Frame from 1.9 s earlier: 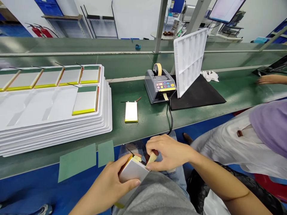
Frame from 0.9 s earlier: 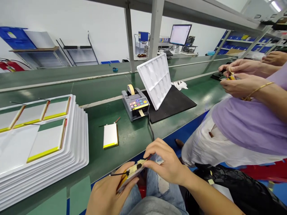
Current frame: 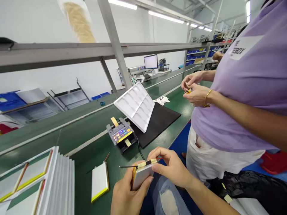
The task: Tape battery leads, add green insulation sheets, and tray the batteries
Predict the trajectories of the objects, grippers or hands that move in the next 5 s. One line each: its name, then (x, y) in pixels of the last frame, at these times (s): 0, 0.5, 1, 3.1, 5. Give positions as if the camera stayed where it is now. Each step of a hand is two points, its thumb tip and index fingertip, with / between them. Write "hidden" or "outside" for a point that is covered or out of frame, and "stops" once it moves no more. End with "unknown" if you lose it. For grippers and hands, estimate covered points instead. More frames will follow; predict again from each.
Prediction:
silver pouch battery with yellow edge: (143, 174) (156, 161) (159, 159) outside hidden
beige tape strip: (153, 161) (170, 146) (174, 144) outside hidden
left hand: (148, 174)/(143, 167) (156, 160)/(153, 157) (160, 157)/(157, 156) unknown
right hand: (151, 167)/(151, 162) (167, 155)/(162, 150) (169, 153)/(164, 147) outside outside

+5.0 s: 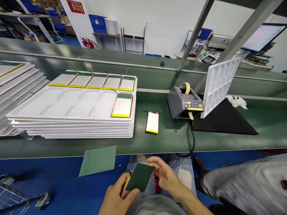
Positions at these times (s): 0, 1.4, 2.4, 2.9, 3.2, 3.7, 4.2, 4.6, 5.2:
silver pouch battery with yellow edge: hidden (146, 180) (208, 153) (149, 133) (108, 120) (54, 103) (102, 107) (101, 104) (100, 103)
green insulation sheet: (140, 177) (157, 176) (217, 153) (157, 128) (121, 113) (81, 97) (105, 96) (104, 95) (104, 93)
right hand: (157, 188)/(147, 166) (177, 176)/(167, 158) (267, 174)/(272, 165) unknown

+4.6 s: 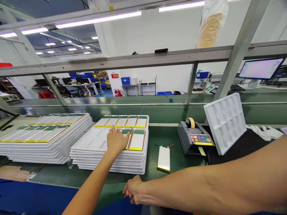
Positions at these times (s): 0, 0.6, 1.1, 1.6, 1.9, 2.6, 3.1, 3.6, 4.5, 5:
silver pouch battery with yellow edge: (164, 159) (164, 159) (166, 154) (164, 181) outside outside outside outside outside outside
beige tape strip: (202, 151) (202, 151) (212, 153) (222, 144) (239, 151) (182, 173) (193, 167) (193, 173) (181, 173) outside
beige tape strip: hidden hidden hidden (203, 148) (211, 170) outside (196, 209) outside outside outside
left hand: (130, 134)/(121, 131) (154, 173)/(157, 168) (170, 161)/(162, 146) (163, 176)/(168, 175) (184, 213)/(177, 193) outside outside outside/(184, 214) outside outside
right hand: (145, 179)/(146, 175) (209, 164)/(209, 172) (216, 157)/(215, 161) (204, 148)/(217, 146) (217, 174)/(230, 155) outside/(187, 181) outside/(194, 172) outside/(194, 181) outside/(182, 182) outside

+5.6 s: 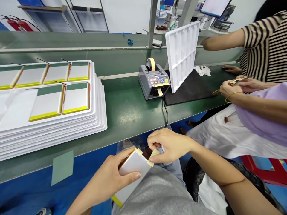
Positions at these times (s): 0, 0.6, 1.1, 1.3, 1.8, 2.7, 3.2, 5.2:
silver pouch battery with yellow edge: (131, 176) (129, 161) (132, 161) (133, 161) (135, 164) (91, 195) (59, 199) (118, 168)
green insulation sheet: (63, 167) (63, 167) (63, 167) (63, 167) (63, 167) (63, 167) (56, 174) (124, 162)
beige tape strip: (154, 156) (145, 142) (146, 150) (146, 151) (147, 154) (98, 168) hidden hidden
beige tape strip: (139, 151) (131, 145) (135, 153) (135, 155) (136, 160) (86, 174) hidden hidden
left hand: (140, 172)/(140, 157) (134, 160)/(129, 144) (135, 165)/(132, 150) (134, 166)/(131, 153) (136, 167)/(132, 156) (93, 180)/(96, 173) (60, 185)/(67, 176) (118, 168)/(109, 141)
right hand: (151, 163)/(158, 150) (146, 147)/(147, 133) (145, 150)/(148, 152) (146, 151)/(148, 148) (146, 154)/(149, 154) (97, 176)/(102, 168) (65, 182)/(73, 170) (111, 161)/(112, 161)

